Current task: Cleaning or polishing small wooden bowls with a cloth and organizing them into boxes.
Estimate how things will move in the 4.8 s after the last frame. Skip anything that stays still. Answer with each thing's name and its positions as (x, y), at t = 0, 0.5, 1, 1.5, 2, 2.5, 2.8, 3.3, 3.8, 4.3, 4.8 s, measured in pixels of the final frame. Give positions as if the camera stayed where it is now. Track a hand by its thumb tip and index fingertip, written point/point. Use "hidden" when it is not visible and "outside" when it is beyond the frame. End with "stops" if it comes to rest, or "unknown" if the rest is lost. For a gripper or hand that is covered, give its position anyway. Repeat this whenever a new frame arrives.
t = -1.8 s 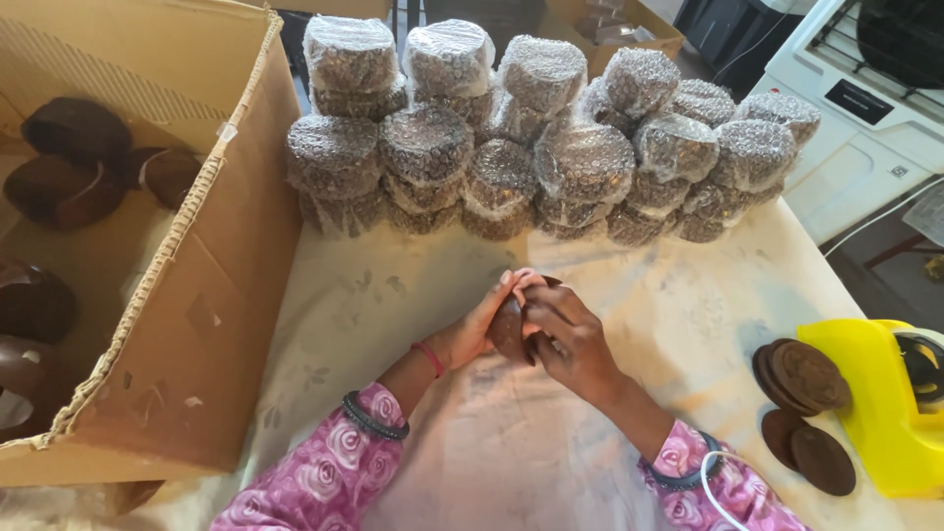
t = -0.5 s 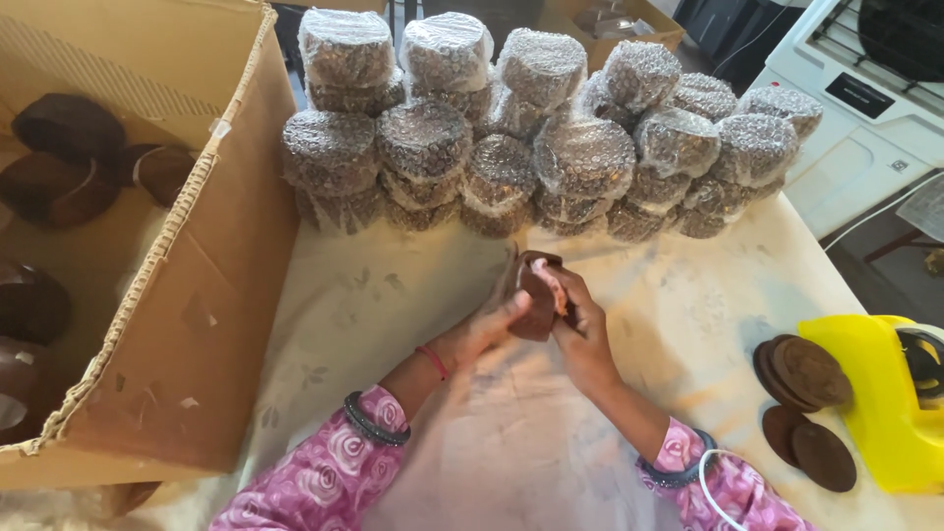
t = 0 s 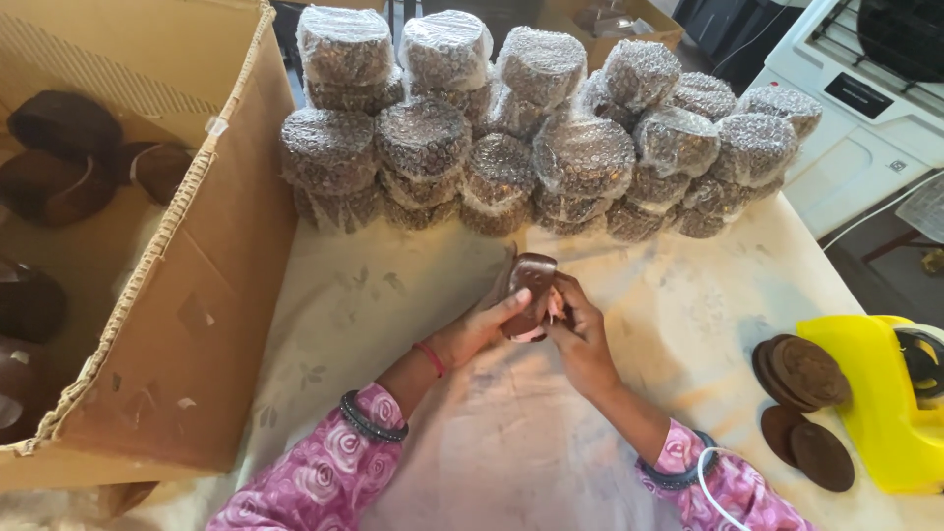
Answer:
dark wooden bowl-shaped holder: (529, 295) (509, 301) (524, 317) (515, 297) (528, 300) (513, 286) (526, 298) (517, 303) (514, 295) (533, 315) (526, 299)
pink cloth: (549, 313) (549, 289) (557, 308) (554, 284) (524, 340) (578, 292) (577, 284) (570, 267) (536, 343) (576, 290) (527, 328)
left hand: (512, 277)/(550, 293) (493, 260)/(533, 275) (529, 289)/(548, 284) (504, 265)/(534, 276) (529, 283)/(530, 255) (493, 271)/(521, 270) (507, 273)/(538, 278) (516, 271)/(541, 272) (504, 274)/(527, 271) (516, 277)/(546, 281) (524, 279)/(550, 269)
right hand: (545, 329)/(536, 285) (560, 321)/(544, 303) (559, 310)/(547, 272) (563, 306)/(555, 265) (532, 338)/(523, 324) (582, 287)/(572, 277) (562, 293)/(563, 266) (541, 318)/(525, 293) (545, 341)/(531, 331) (565, 288)/(572, 260) (540, 332)/(518, 307)

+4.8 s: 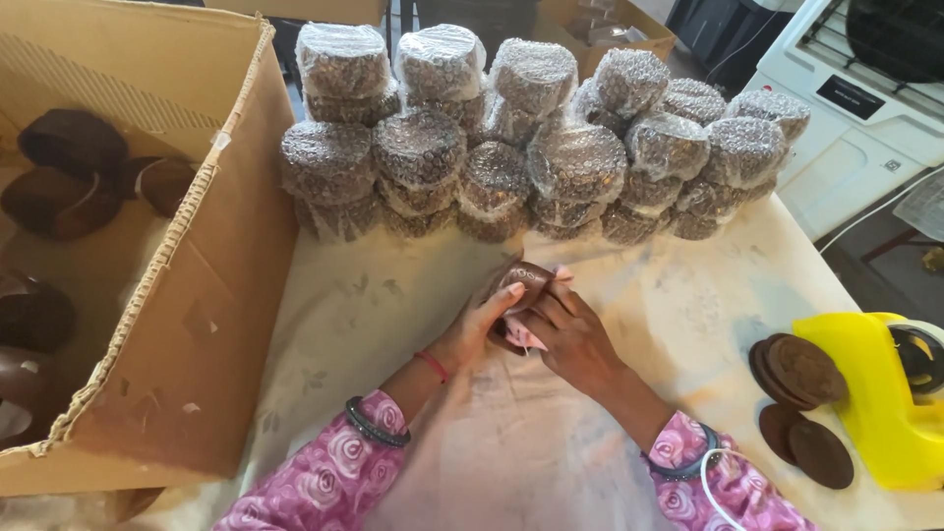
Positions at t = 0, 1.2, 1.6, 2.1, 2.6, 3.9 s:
pink cloth: (524, 332) (551, 306) (549, 306) (526, 351) (540, 324) (566, 291)
left hand: (518, 283)/(545, 272) (501, 282)/(502, 234) (499, 278)/(530, 282) (518, 296)/(520, 253) (520, 299)/(521, 249) (497, 275)/(529, 276)
right hand: (537, 335)/(514, 310) (544, 311)/(548, 283) (546, 314)/(553, 280) (532, 347)/(524, 327) (551, 319)/(531, 280) (545, 310)/(550, 276)

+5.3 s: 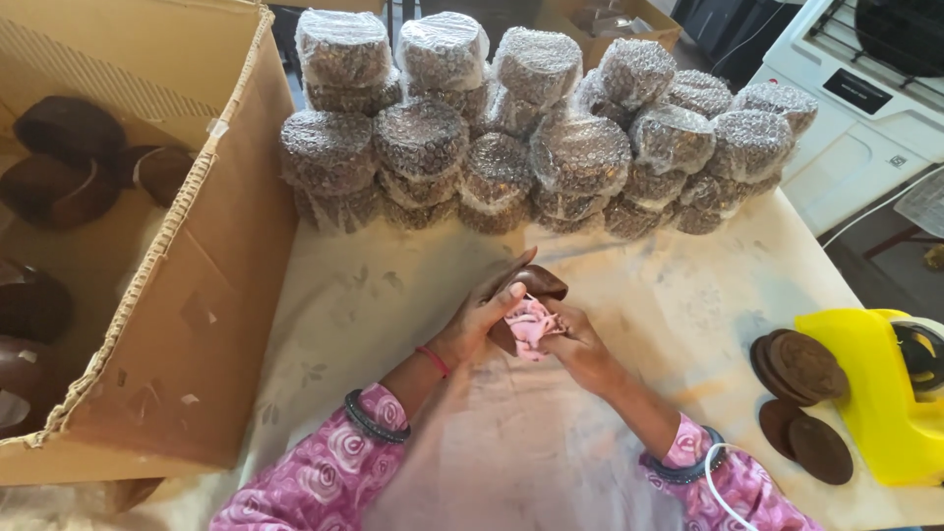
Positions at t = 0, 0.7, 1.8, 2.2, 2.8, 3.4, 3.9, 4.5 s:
dark wooden bowl-shaped holder: (527, 302) (508, 295) (524, 298) (514, 293) (489, 278) (511, 297) (512, 307) (535, 320)
pink cloth: (529, 324) (566, 286) (522, 320) (530, 338) (537, 315) (553, 299) (565, 313) (643, 311)
left hand: (519, 283)/(542, 253) (491, 260)/(531, 269) (513, 274)/(547, 279) (502, 266)/(535, 266) (460, 239)/(500, 251) (501, 263)/(540, 273) (483, 272)/(490, 277) (515, 307)/(507, 266)
right hand: (538, 341)/(517, 316) (541, 331)/(532, 315) (522, 337)/(518, 303) (540, 349)/(525, 328) (531, 353)/(511, 331) (563, 313)/(558, 277) (554, 304)/(562, 306) (627, 306)/(634, 291)

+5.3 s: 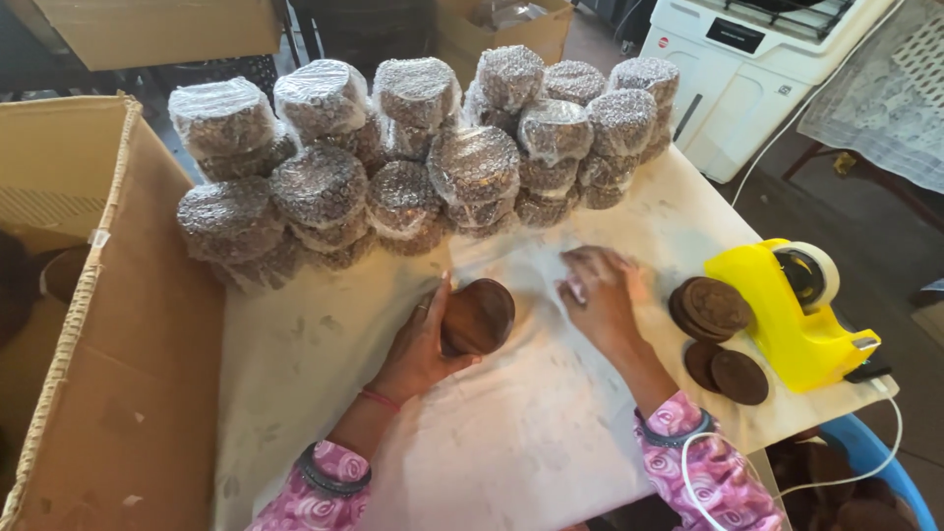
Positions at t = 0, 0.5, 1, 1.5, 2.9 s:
dark wooden bowl-shaped holder: (476, 317) (470, 323) (440, 331) (445, 336) (440, 342)
pink cloth: (587, 280) (613, 273) stops
left hand: (478, 361)/(444, 271) (477, 369)/(443, 284) (450, 376)/(416, 291) (449, 380)/(416, 292) (445, 384)/(419, 302)
right hand: (564, 287)/(566, 254) (539, 364)/(528, 319) outside outside/(845, 529) outside/(860, 530)

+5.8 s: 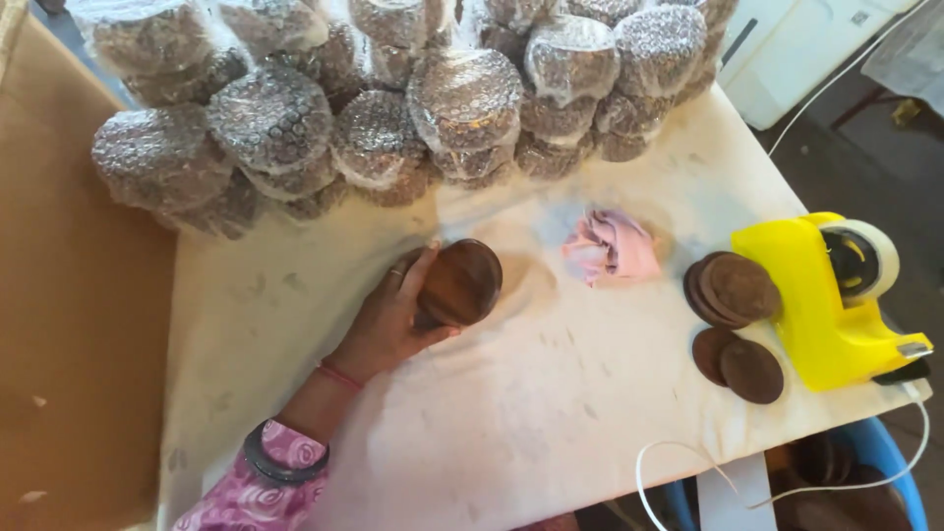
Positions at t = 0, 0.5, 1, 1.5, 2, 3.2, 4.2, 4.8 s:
dark wooden bowl-shaped holder: (459, 285) (457, 285) (455, 291) (462, 287) (459, 288) (450, 289) (401, 277) (401, 277)
pink cloth: (611, 248) (611, 248) (611, 248) (611, 248) (611, 248) (611, 248) (588, 256) (513, 288)
small stack of wooden discs: hidden hidden hidden (643, 348) (661, 381) stops
round wooden disc: hidden hidden hidden hidden (639, 307) (648, 308) (493, 319) (476, 301)
left hand: (456, 331)/(432, 242) (457, 333)/(431, 243) (456, 337)/(434, 248) (461, 334)/(438, 245) (457, 336)/(436, 247) (451, 330)/(423, 282) (460, 281)/(513, 281) (436, 280)/(483, 269)

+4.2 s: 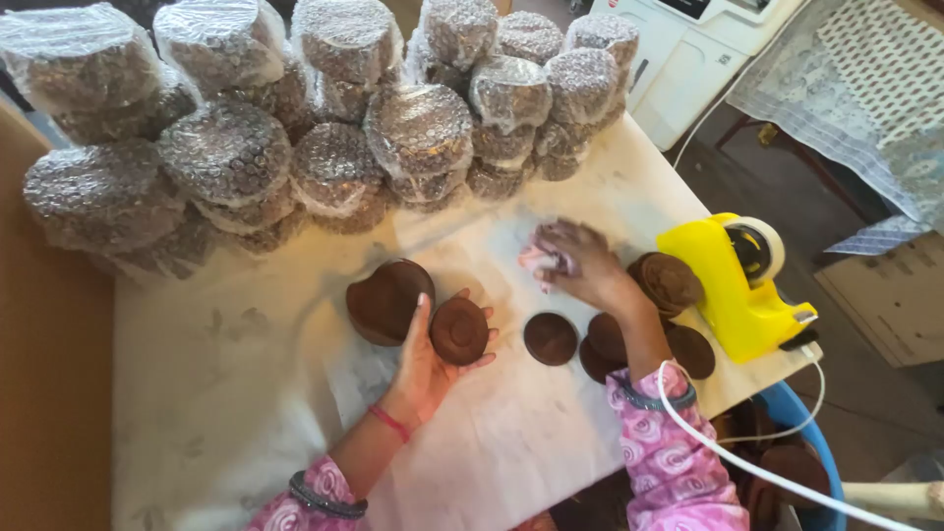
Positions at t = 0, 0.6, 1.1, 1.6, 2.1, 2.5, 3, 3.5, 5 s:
pink cloth: (540, 261) (484, 291) (449, 343) (446, 333) (468, 297) (450, 314) (449, 321) (452, 330) (467, 299)
round wooden disc: (459, 330) (441, 315) (439, 306) (444, 316) (449, 312) hidden hidden hidden (446, 320)
left hand: (424, 298)/(472, 293) (400, 299)/(443, 285) (399, 289)/(444, 270) (415, 289)/(455, 274) (420, 288)/(454, 266) (413, 289)/(455, 270) (409, 285)/(450, 264) (411, 287)/(454, 265) (405, 288)/(457, 268)
right hand: (541, 271)/(539, 234) (499, 306)/(474, 278) (479, 356)/(444, 350) (476, 345)/(442, 335) (486, 321)/(460, 299) (474, 333)/(442, 312) (473, 339)/(440, 318) (470, 346)/(443, 328) (479, 332)/(447, 295)

